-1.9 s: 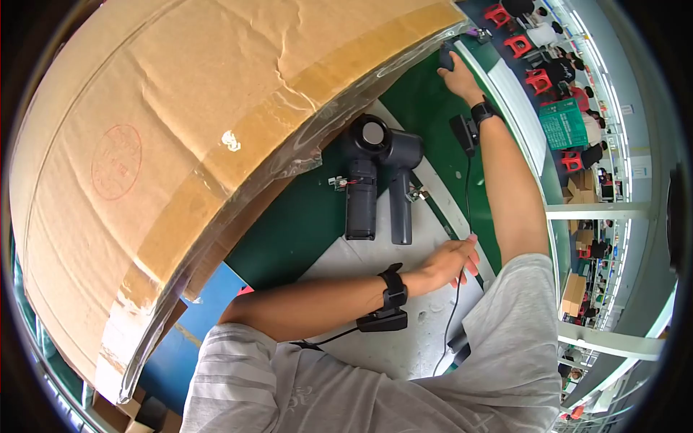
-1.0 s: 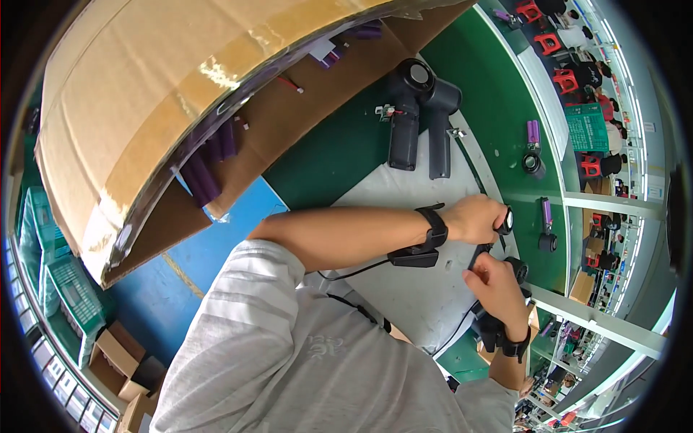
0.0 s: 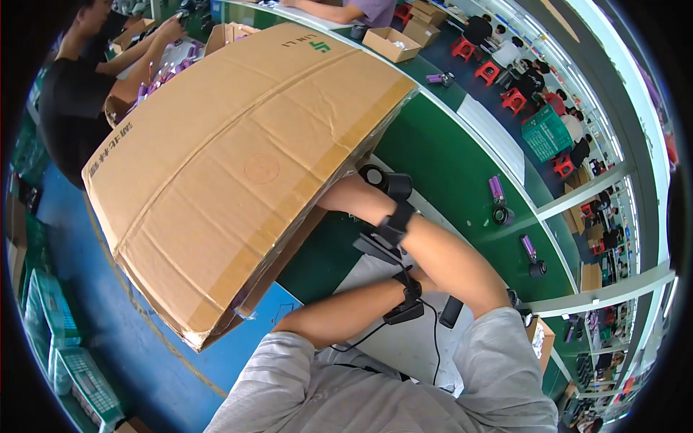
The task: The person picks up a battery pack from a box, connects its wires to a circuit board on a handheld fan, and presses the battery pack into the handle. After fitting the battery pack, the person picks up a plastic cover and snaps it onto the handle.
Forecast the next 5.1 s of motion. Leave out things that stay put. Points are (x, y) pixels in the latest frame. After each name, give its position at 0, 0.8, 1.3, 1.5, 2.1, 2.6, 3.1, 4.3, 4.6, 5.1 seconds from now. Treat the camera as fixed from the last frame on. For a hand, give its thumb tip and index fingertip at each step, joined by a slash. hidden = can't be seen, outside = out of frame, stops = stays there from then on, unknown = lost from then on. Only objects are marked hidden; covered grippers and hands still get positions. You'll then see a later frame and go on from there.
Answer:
black handheld fan: (454, 306) (450, 285) (444, 293) (443, 289) (445, 288) (444, 291) (444, 291) (452, 295) (448, 292) (448, 289)
purple battery pack: hidden (468, 293) (446, 310) (443, 307) (446, 308) (444, 312) (437, 313) (452, 315) stops
left hand: (458, 287)/(464, 265) (436, 291)/(437, 284) (430, 302)/(435, 299) (428, 299)/(436, 297) (426, 297)/(437, 292) (428, 300)/(438, 295) (423, 295)/(436, 297) (450, 285)/(439, 291) (444, 293)/(439, 295) (441, 291)/(441, 291)
right hand: (289, 190)/(287, 158) (455, 291)/(463, 279) (435, 304)/(445, 295) (431, 302)/(443, 294) (433, 301)/(444, 295) (433, 304)/(443, 300) (427, 305)/(438, 302) (436, 304)/(446, 296) stops

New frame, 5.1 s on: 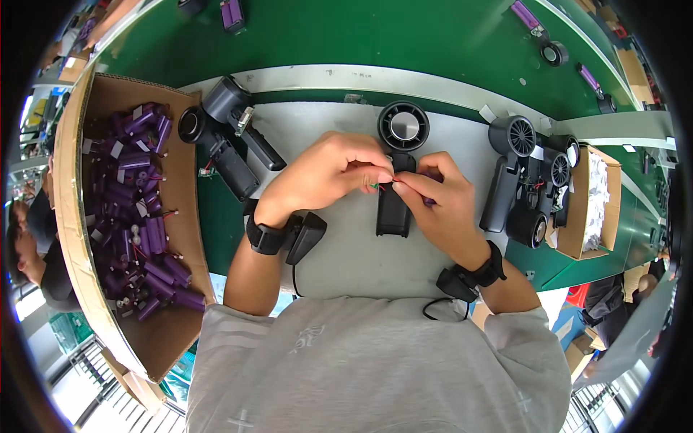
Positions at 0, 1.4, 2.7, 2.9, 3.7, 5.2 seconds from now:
purple battery pack: (430, 195) (430, 189) (430, 192) (429, 191) (437, 190) (443, 188)
left hand: (385, 177)/(388, 176) (377, 189)/(398, 164) (386, 180)/(398, 167) (386, 180)/(398, 168) (383, 182)/(400, 167) (389, 179)/(398, 166)
right hand: (399, 184)/(400, 174) (398, 190)/(397, 184) (400, 181)/(405, 157) (398, 182)/(403, 158) (408, 180)/(409, 160) (413, 180)/(411, 162)

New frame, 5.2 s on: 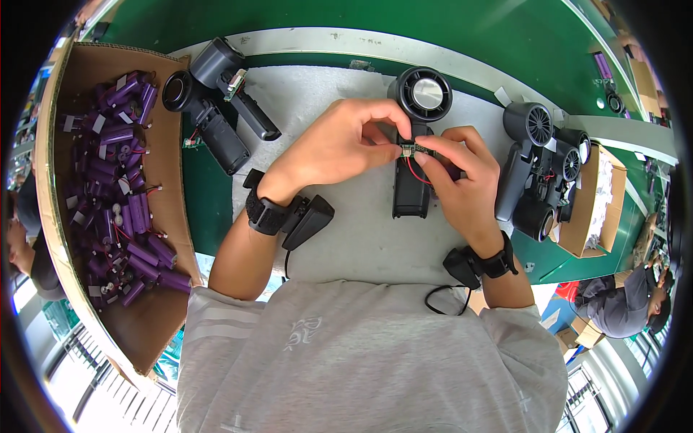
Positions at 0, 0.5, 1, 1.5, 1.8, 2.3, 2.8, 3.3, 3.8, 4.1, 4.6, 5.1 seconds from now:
black handheld fan: (416, 143) (414, 144) (414, 144) (413, 143) (414, 143) (404, 126) (398, 120) (398, 126) (401, 122) stops
purple battery pack: (453, 169) (452, 169) (453, 170) (452, 170) (448, 170) (440, 172) (434, 162) (434, 166) (435, 163) stops
white adhesive backing paper: hidden hidden hidden hidden hidden hidden hidden (449, 163) (450, 170) (447, 174) (445, 174) (456, 175)
left hand: (395, 154)/(406, 141) (395, 153)/(404, 141) (395, 156)/(403, 141) (389, 150)/(408, 143) (389, 148)/(421, 146) (383, 142)/(414, 125) (377, 144)/(400, 128) (377, 141)/(401, 128) (380, 136)/(403, 123) (384, 136)/(406, 122) (390, 134)/(410, 119) (389, 131)/(410, 118)
right hand: (420, 157)/(420, 138) (419, 155)/(418, 135) (419, 156)/(420, 137) (416, 156)/(422, 139) (414, 160)/(429, 147) (412, 179)/(422, 122) (443, 170)/(451, 157) (443, 181)/(449, 173) (446, 178)/(450, 173) stops

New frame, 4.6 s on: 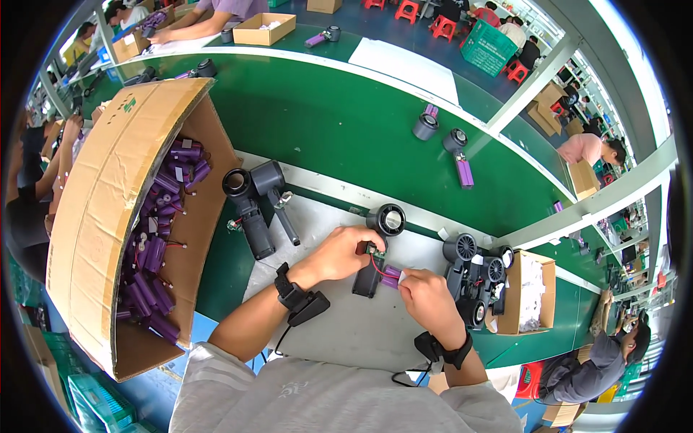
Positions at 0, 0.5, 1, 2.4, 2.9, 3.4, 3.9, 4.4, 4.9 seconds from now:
purple battery pack: (395, 277) (395, 277) (401, 279) (387, 303) (388, 300) (376, 291) (373, 286) stops
white adhesive backing paper: (403, 276) (409, 276) (416, 276) (484, 210) stops
right hand: (403, 288)/(405, 287) (402, 289)/(406, 288) (430, 274)/(431, 272) (389, 316)/(378, 268) (385, 330)/(381, 276) (369, 318)/(378, 270) (365, 309)/(375, 271) (367, 311)/(373, 285) (365, 309)/(377, 286)

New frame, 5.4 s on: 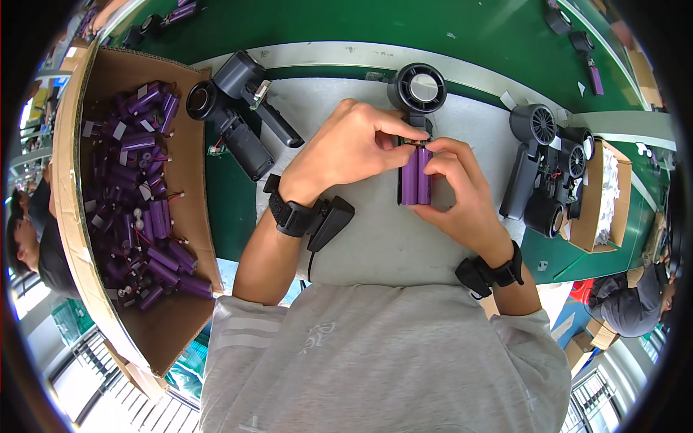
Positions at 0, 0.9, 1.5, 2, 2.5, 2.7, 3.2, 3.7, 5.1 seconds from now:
black handheld fan: (416, 133) (416, 136) (416, 101) outside stops
black handheld fan: (257, 96) (257, 96) (257, 96) (258, 94) (377, 58) (423, 137) (408, 194) (447, 167) (421, 174)
purple battery pack: (416, 176) (415, 177) (414, 141) (417, 22) stops
left hand: (405, 153)/(422, 137) (410, 165)/(424, 136) (416, 138)/(430, 107) (421, 149)/(430, 118) (425, 153)/(433, 151) (405, 119)/(412, 117) (424, 168)/(417, 143) (448, 139)/(444, 119) (414, 176)/(407, 159)
right hand: (416, 205)/(425, 172) (414, 204)/(417, 144) (428, 161)/(431, 109) (309, 133)/(322, 109) (420, 77)/(452, 71) (449, 169)/(471, 166) (350, 240)/(340, 222) (167, 225)/(154, 217) (431, 187)/(451, 185)

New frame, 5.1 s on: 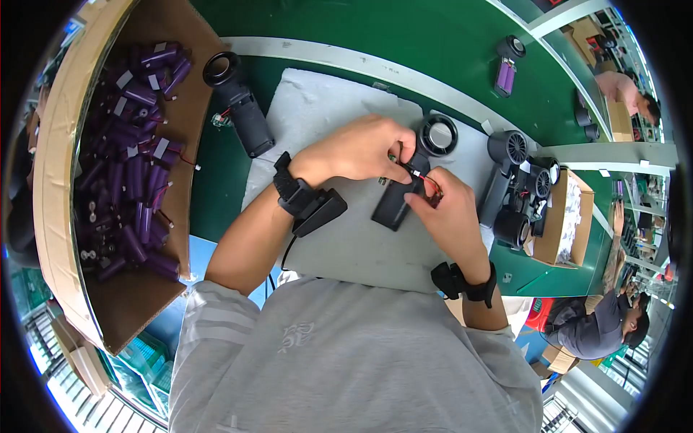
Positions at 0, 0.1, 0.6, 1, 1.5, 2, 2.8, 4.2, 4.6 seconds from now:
left hand: (402, 180)/(398, 164) (401, 181)/(400, 163) (393, 192)/(396, 170) (388, 196)/(403, 173) (376, 179)/(399, 176) (392, 183)/(403, 176) (394, 181)/(402, 178) (398, 178)/(408, 171) (390, 177)/(409, 164)
right hand: (414, 193)/(433, 192) (419, 185)/(439, 183) (418, 187)/(437, 190) (407, 183)/(420, 183) (404, 186)/(414, 185) (405, 186)/(416, 185) (414, 191)/(417, 182) (409, 186)/(409, 180) (406, 190)/(406, 184)

